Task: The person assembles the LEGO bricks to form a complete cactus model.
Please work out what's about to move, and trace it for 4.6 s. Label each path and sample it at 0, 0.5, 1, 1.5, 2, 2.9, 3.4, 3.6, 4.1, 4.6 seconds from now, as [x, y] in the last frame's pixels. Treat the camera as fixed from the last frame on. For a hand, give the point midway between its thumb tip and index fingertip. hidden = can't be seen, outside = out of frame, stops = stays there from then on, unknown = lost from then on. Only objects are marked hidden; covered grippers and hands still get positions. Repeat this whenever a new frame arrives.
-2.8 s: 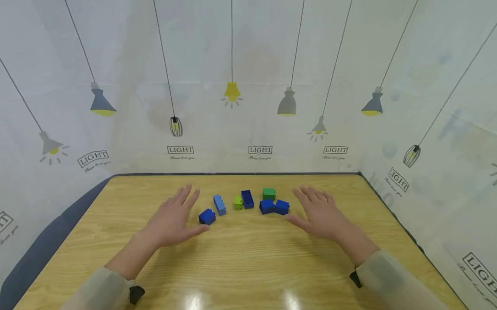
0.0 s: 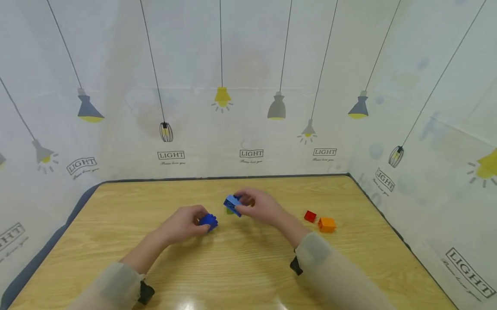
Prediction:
dark blue square brick: [208, 222] [224, 228] [238, 235] [243, 243] [243, 246] [243, 249] stops
light blue long brick: [234, 205] [254, 216] [266, 222] [265, 225] [262, 227] [252, 238] stops
left hand: [213, 221] [225, 226] [237, 233] [241, 240] stops
right hand: [236, 200] [254, 211] [266, 218] [266, 223] [260, 224] [249, 234] [245, 234] stops

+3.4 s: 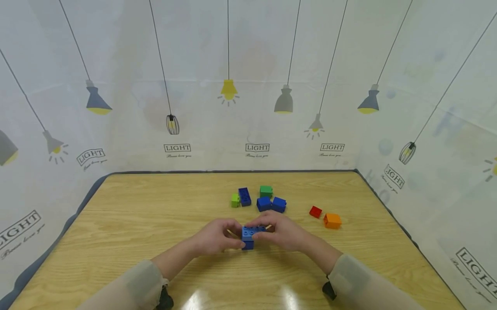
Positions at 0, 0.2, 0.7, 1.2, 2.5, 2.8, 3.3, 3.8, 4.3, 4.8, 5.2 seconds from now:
left hand: [245, 235] [245, 235] [245, 235] [246, 236] [245, 231] [245, 231] [245, 231] [245, 231] [235, 214] [234, 198] [237, 196]

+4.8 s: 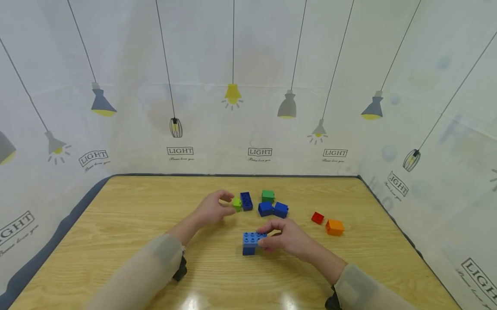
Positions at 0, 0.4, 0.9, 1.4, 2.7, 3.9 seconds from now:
lime green square brick: [237, 204] [237, 203] [235, 204] [230, 205] [246, 227] [249, 234]
left hand: [236, 202] [239, 200] [238, 202] [233, 204] [248, 224] [253, 228]

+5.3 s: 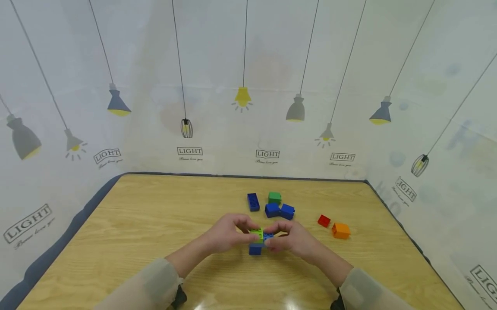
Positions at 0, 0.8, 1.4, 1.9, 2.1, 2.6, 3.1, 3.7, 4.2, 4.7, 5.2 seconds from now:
dark blue long brick: [253, 201] [253, 201] [253, 201] [253, 201] [253, 201] [253, 201] [253, 203] [250, 205] [243, 206] [239, 208] [237, 207]
left hand: [259, 230] [259, 230] [259, 230] [255, 218] [252, 210] [251, 200] [253, 196] [251, 203] [246, 206] [239, 207] [242, 204]

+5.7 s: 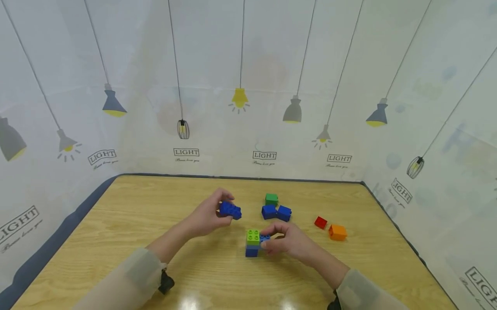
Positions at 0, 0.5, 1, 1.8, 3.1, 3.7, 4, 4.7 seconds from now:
dark blue long brick: [231, 210] [237, 220] [245, 228] [247, 231] stops
left hand: [235, 207] [243, 218] [252, 225] [256, 229] stops

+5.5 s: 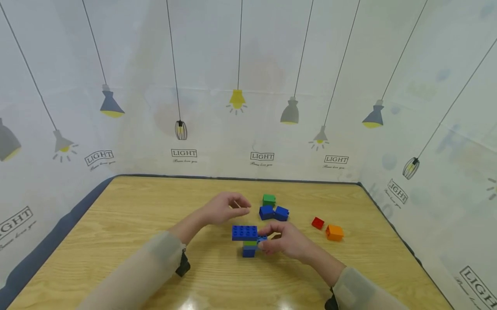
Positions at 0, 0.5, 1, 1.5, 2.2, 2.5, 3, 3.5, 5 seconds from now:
dark blue square brick: [266, 213] [266, 213] [267, 212] [260, 212] [246, 204] [242, 201] [240, 199] [234, 199] [232, 222]
left hand: [250, 207] [260, 207] [264, 212] [258, 211] [244, 203] [240, 200] [243, 195] [236, 197] [238, 218]

